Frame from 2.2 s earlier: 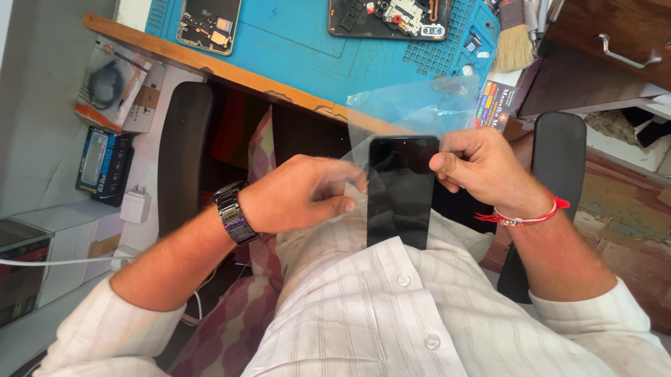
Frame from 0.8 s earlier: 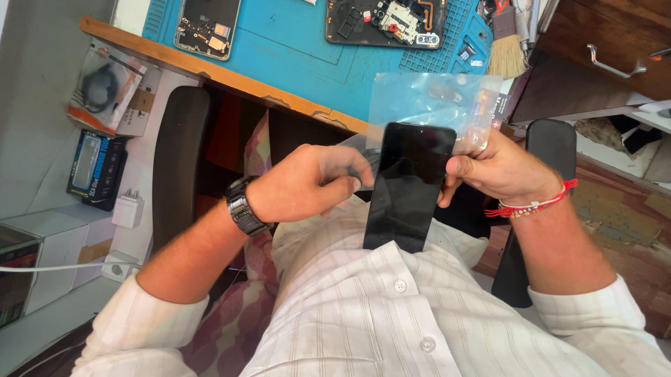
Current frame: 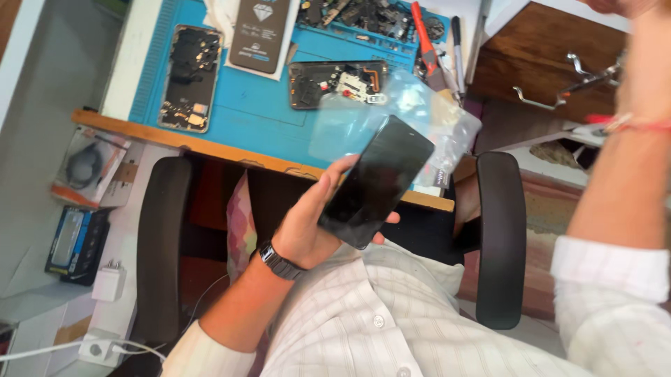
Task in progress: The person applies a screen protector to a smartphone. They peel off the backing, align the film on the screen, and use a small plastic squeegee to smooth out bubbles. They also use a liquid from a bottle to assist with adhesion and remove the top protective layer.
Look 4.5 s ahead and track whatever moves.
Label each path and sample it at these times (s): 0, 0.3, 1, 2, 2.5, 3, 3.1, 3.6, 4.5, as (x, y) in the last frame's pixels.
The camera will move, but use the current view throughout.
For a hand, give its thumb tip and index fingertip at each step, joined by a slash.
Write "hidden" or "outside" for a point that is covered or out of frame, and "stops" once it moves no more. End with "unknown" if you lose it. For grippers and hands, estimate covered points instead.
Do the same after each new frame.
black smartphone: (376, 181) (378, 189) (386, 200) (387, 200) (386, 198) (388, 211) (388, 217) (387, 219) (356, 198)
clear plastic sheet: (344, 131) (358, 126) (356, 130) (366, 132) (375, 127) (387, 141) (391, 147) (402, 155) (411, 186)
clear plastic sheet: (435, 120) (443, 137) (466, 165) (470, 169) (462, 155) (466, 177) (468, 190) (465, 223) (389, 260)
small plastic bottle: hidden hidden (418, 90) (443, 83) (583, 12) hidden hidden hidden hidden
left hand: (325, 171)/(368, 155) (323, 160)/(371, 150) (317, 157)/(379, 154) (318, 155)/(387, 160) (320, 151)/(374, 178) (326, 155)/(380, 200) (328, 156)/(380, 206) (300, 151)/(365, 201) (293, 136)/(331, 141)
right hand: (563, 18)/(555, 23) (532, 14)/(519, 14) (432, 76)/(412, 70) (451, 86)/(451, 43) (500, 88)/(510, 42) (501, 122)/(481, 70) (483, 141)/(451, 99) (445, 188)/(423, 178) (396, 195)/(392, 187)

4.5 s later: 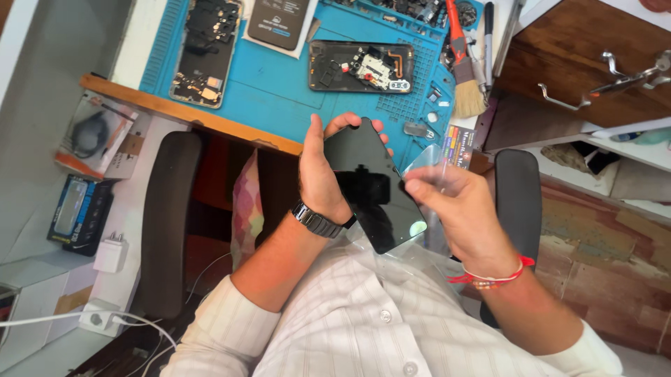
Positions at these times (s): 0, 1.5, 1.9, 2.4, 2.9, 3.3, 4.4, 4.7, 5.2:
clear plastic sheet: (432, 178) (421, 168) (421, 162) (422, 175) (420, 177) (418, 173) (429, 186) (424, 179) (415, 170)
left hand: (314, 116)/(354, 124) (326, 114)/(364, 130) (328, 113)/(364, 130) (329, 117)/(363, 135) (331, 117)/(365, 137) (334, 117)/(368, 139) (327, 115)/(369, 127) (329, 117)/(379, 121) (341, 123)/(383, 124)
right hand: (415, 186)/(411, 177) (406, 160)/(402, 165) (405, 155)/(402, 159) (407, 175)/(404, 175) (402, 178)/(401, 179) (403, 160)/(400, 160) (404, 189)/(403, 185) (398, 174)/(401, 175) (396, 153)/(402, 152)

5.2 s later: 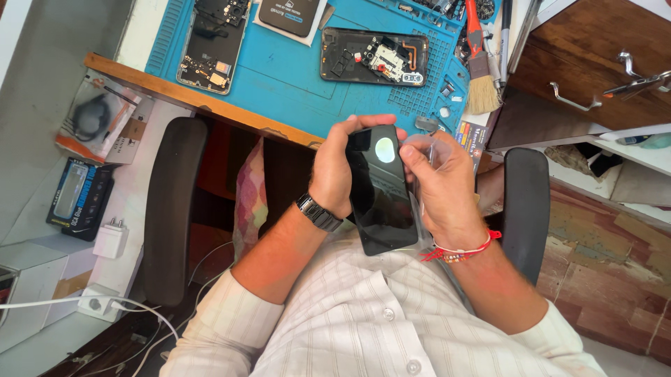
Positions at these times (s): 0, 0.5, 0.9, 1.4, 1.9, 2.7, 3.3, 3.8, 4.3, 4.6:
black smartphone: (382, 190) (385, 193) (381, 193) (379, 189) (380, 184) (385, 193) (384, 193) (379, 186) (376, 170) (381, 160)
clear plastic sheet: (424, 168) (424, 150) (433, 132) (456, 148) (466, 154) (443, 142) (458, 121) (503, 108) (461, 88) (465, 89)
clear plastic sheet: (409, 249) (417, 242) (419, 228) (421, 229) (421, 232) (421, 234) (422, 223) (419, 219) (424, 208) (418, 217)
left hand: (350, 117)/(393, 119) (356, 125)/(394, 121) (351, 124)/(392, 121) (345, 123)/(384, 117) (341, 119)/(382, 112) (353, 126)/(392, 122) (351, 127)/(392, 123) (345, 121)/(385, 115) (333, 106)/(370, 93) (339, 99)/(375, 84)
right hand: (405, 149)/(411, 149) (402, 130)/(411, 132) (408, 141)/(411, 125) (415, 174)/(416, 173) (420, 193)/(420, 183) (408, 150)/(411, 146) (415, 157)/(417, 150) (456, 139)/(471, 123) (443, 153)/(462, 126) (421, 166)/(422, 170)

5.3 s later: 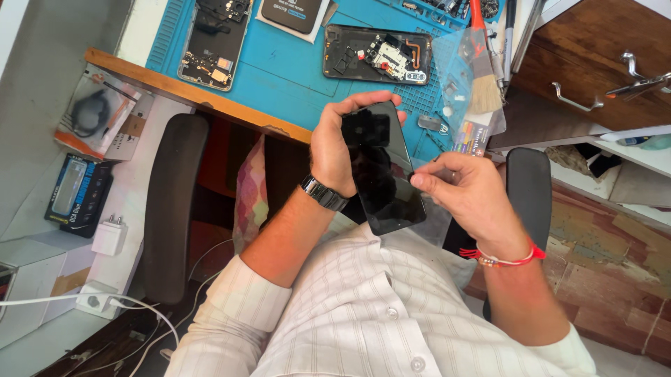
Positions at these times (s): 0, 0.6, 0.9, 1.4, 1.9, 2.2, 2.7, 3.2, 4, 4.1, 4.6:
clear plastic sheet: (432, 209) (425, 200) (423, 196) (434, 189) (432, 217) (431, 214) (430, 235) (425, 223) (424, 217) (424, 218) (437, 206)
left hand: (347, 104)/(386, 94) (365, 104)/(406, 106) (367, 104)/(408, 109) (365, 105)/(411, 112) (365, 103)/(407, 110) (373, 107)/(413, 119) (369, 102)/(412, 111) (364, 101)/(404, 109) (362, 103)/(402, 107) stops
right hand: (417, 177)/(418, 176) (412, 152)/(414, 159) (413, 148)/(415, 156) (419, 158)/(420, 161) (412, 192)/(412, 194) (410, 176)/(417, 179) (399, 205)/(412, 210) (404, 187)/(411, 204) (418, 165)/(417, 187) (419, 173)/(418, 179) (464, 175)/(450, 175)

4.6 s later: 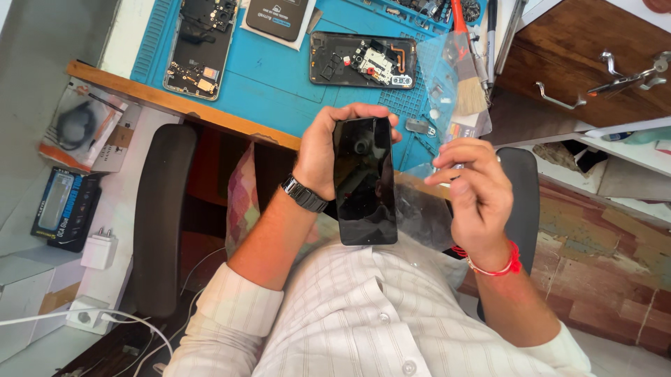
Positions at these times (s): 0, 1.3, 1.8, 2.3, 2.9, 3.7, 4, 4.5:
clear plastic sheet: (425, 207) (430, 210) (430, 210) (426, 214) (414, 219) (406, 227) (398, 224) (399, 230)
left hand: (343, 106)/(384, 112) (342, 102)/(378, 104) (342, 102)/(378, 104) (344, 104)/(382, 107) (345, 103)/(378, 103) (341, 100)/(372, 100) (342, 100)/(371, 105) (343, 100)/(370, 107)
right hand: (448, 176)/(435, 177) (608, 124)/(599, 119) (548, 135)/(546, 143) (418, 193)/(410, 171) (400, 209)/(403, 208) (389, 204)/(391, 209) (384, 196)/(387, 204) (391, 182)/(390, 195)

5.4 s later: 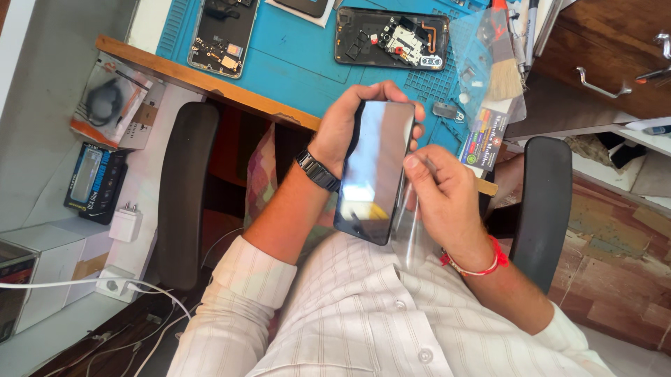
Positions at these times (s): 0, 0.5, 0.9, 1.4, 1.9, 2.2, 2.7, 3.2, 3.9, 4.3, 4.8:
black smartphone: (374, 172) (377, 160) (389, 146) (388, 141) (407, 107) (405, 112) (408, 112) (410, 113) (413, 123) stops
clear plastic sheet: (416, 218) (428, 224) (430, 220) (434, 210) (455, 188) (451, 185) (451, 180) (456, 174) (457, 187) (456, 194) (458, 197)
left hand: (375, 85)/(398, 101) (364, 69)/(390, 88) (342, 64)/(376, 79) (330, 54)/(369, 75) (396, 100)/(374, 42) (395, 112)/(377, 58) (397, 111)/(380, 66) (399, 107)/(378, 70) (398, 125)/(386, 68) (395, 126)/(391, 68) (392, 130)/(387, 69)
right hand: (411, 160)/(408, 176) (416, 187)/(419, 196) (419, 195)/(428, 165) (428, 185)/(426, 176) (468, 142)/(473, 135) (472, 136)/(476, 134) (478, 135)/(483, 133) (482, 127)/(488, 125) (480, 143)/(485, 142) (476, 152)/(483, 149) (478, 149)/(482, 147)

